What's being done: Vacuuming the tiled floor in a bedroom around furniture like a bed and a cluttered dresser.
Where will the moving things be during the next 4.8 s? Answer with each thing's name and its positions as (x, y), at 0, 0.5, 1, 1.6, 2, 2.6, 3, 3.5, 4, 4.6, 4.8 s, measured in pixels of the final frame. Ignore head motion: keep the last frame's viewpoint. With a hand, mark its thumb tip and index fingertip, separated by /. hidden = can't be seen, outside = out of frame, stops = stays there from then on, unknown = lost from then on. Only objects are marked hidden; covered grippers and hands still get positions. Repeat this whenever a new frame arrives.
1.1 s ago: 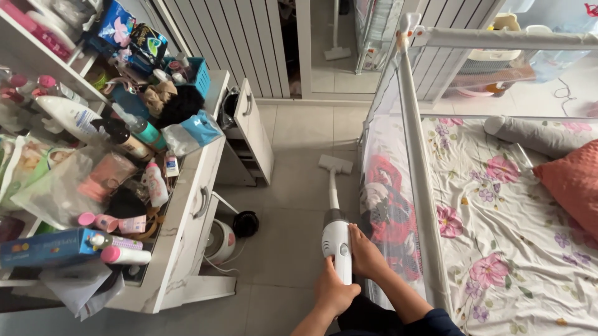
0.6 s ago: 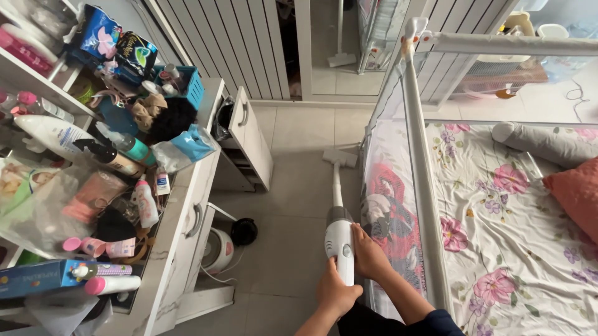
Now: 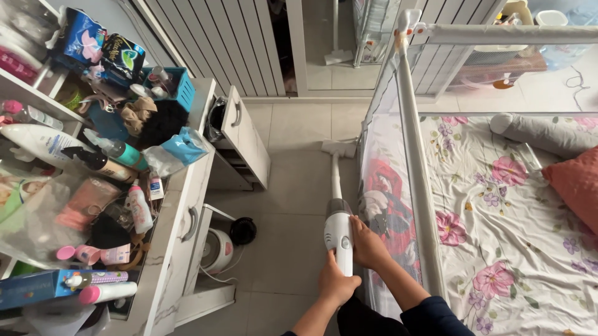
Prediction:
white stick vacuum cleaner: (338, 224) (332, 244) (328, 269) (324, 293) (325, 295) (332, 273) (334, 255) (339, 239) (340, 232) (336, 242) (338, 256)
left hand: (354, 280)/(336, 251) (346, 306)/(331, 274) (343, 335)/(327, 300) outside/(321, 326) outside/(320, 327) outside/(330, 303) (349, 318)/(332, 285) (355, 301)/(340, 271) (358, 287)/(342, 263) (358, 295)/(332, 266) (361, 311)/(333, 281)
right hand: (348, 247)/(354, 216) (341, 269)/(349, 235) (339, 290)/(346, 256) (336, 315)/(343, 278) (338, 316)/(344, 281) (346, 297)/(352, 262) (346, 280)/(352, 247) (350, 268)/(354, 233) (355, 256)/(350, 225) (357, 263)/(347, 231) (356, 276)/(348, 243)

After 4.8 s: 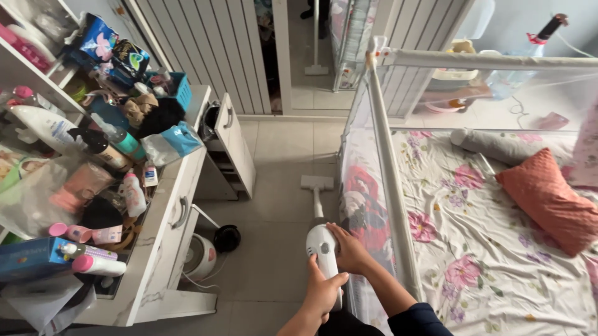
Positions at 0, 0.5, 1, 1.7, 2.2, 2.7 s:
white stick vacuum cleaner: (320, 234) (319, 255) (312, 249) (320, 216) (319, 207) (318, 206)
left hand: (342, 276)/(316, 256) (337, 299)/(311, 277) (328, 291)/(303, 271) (338, 251)/(314, 237) (337, 240)/(314, 226) (336, 239)/(314, 225)
right hand: (337, 254)/(329, 225) (332, 280)/(325, 243) (325, 277)/(317, 238) (334, 241)/(326, 206) (330, 231)/(325, 197) (331, 229)/(323, 197)

